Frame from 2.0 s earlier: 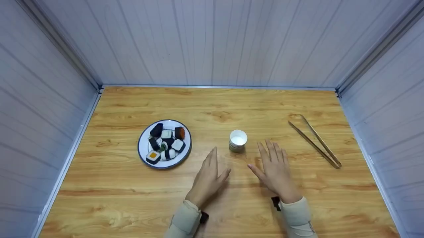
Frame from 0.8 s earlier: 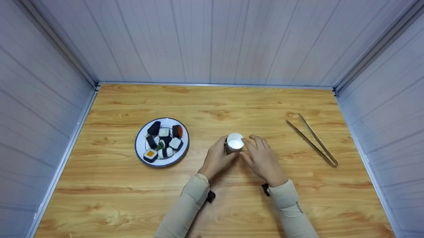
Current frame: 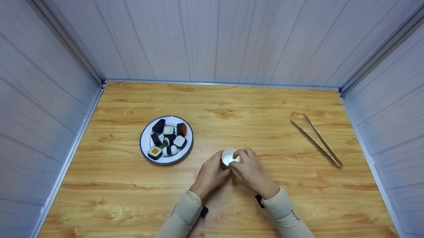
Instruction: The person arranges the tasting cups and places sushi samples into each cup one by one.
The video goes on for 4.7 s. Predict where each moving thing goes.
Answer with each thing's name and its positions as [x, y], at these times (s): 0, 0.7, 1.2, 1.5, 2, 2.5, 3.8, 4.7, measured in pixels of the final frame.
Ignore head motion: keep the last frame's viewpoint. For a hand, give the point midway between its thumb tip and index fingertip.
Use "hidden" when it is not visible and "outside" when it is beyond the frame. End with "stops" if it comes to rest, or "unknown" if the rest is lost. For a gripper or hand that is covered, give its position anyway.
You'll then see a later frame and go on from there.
white patterned paper cup: [230, 159] [229, 158] [230, 125] [218, 118] stops
right hand: [228, 165] [229, 165] [226, 132] [218, 123] [218, 121] [233, 140] [231, 167] [233, 159]

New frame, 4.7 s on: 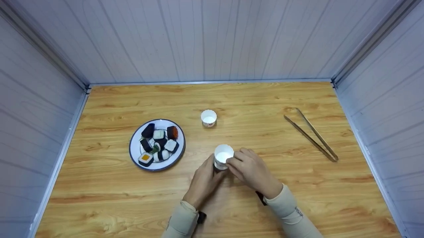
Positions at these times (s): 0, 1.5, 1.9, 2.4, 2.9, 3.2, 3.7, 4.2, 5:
white patterned paper cup: [224, 155] [226, 117] stops
green patterned paper cup: hidden [223, 161] [223, 161] [223, 162] [223, 162] [223, 162] [224, 161] [228, 151] [242, 116]
right hand: [226, 162] [225, 122] [232, 127] [232, 155] [226, 168] [226, 169] [226, 168] [230, 158] [241, 122]

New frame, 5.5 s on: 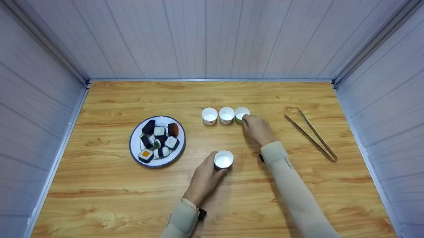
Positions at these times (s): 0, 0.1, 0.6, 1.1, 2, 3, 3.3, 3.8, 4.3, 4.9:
white patterned paper cup: [224, 160] [224, 160] [223, 160] [224, 160] [223, 160] [226, 154] [236, 142] [260, 117] stops
right hand: [241, 120] [241, 119] [243, 125] [236, 152] [226, 167] [227, 162] [236, 151] [258, 125] [256, 121] [253, 128]

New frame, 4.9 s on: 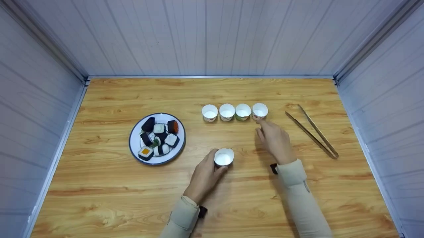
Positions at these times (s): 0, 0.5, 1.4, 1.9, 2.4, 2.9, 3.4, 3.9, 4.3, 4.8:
white patterned paper cup: [224, 158] [224, 158] [224, 158] [225, 157] [227, 152] [224, 131] [212, 129] stops
right hand: [254, 125] [235, 153] [228, 164] [226, 164] [229, 160] [227, 139] [216, 136] [213, 137] [218, 136] [228, 156]

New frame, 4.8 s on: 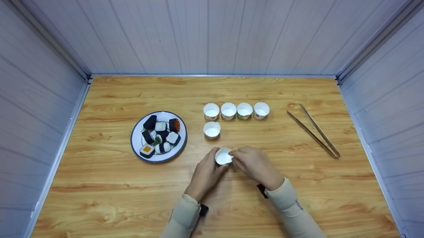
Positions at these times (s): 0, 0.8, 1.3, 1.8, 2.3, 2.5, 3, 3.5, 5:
green patterned paper cup: [224, 157] [225, 157] [224, 157] [225, 157] [226, 152] [229, 146] [234, 131] [231, 129] [231, 129]
right hand: [229, 155] [228, 164] [227, 163] [227, 164] [228, 160] [230, 155] [233, 139] [230, 135] [226, 166]

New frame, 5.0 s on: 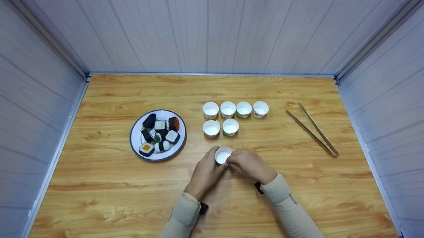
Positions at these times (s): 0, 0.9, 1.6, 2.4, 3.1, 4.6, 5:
white patterned paper cup: [223, 156] [236, 140] [250, 128] stops
green patterned paper cup: hidden [224, 157] [224, 156] [224, 156] [224, 156] [266, 125] [265, 126]
right hand: [226, 164] [237, 150] [248, 135] [247, 134] [234, 155] [262, 133] [263, 133]

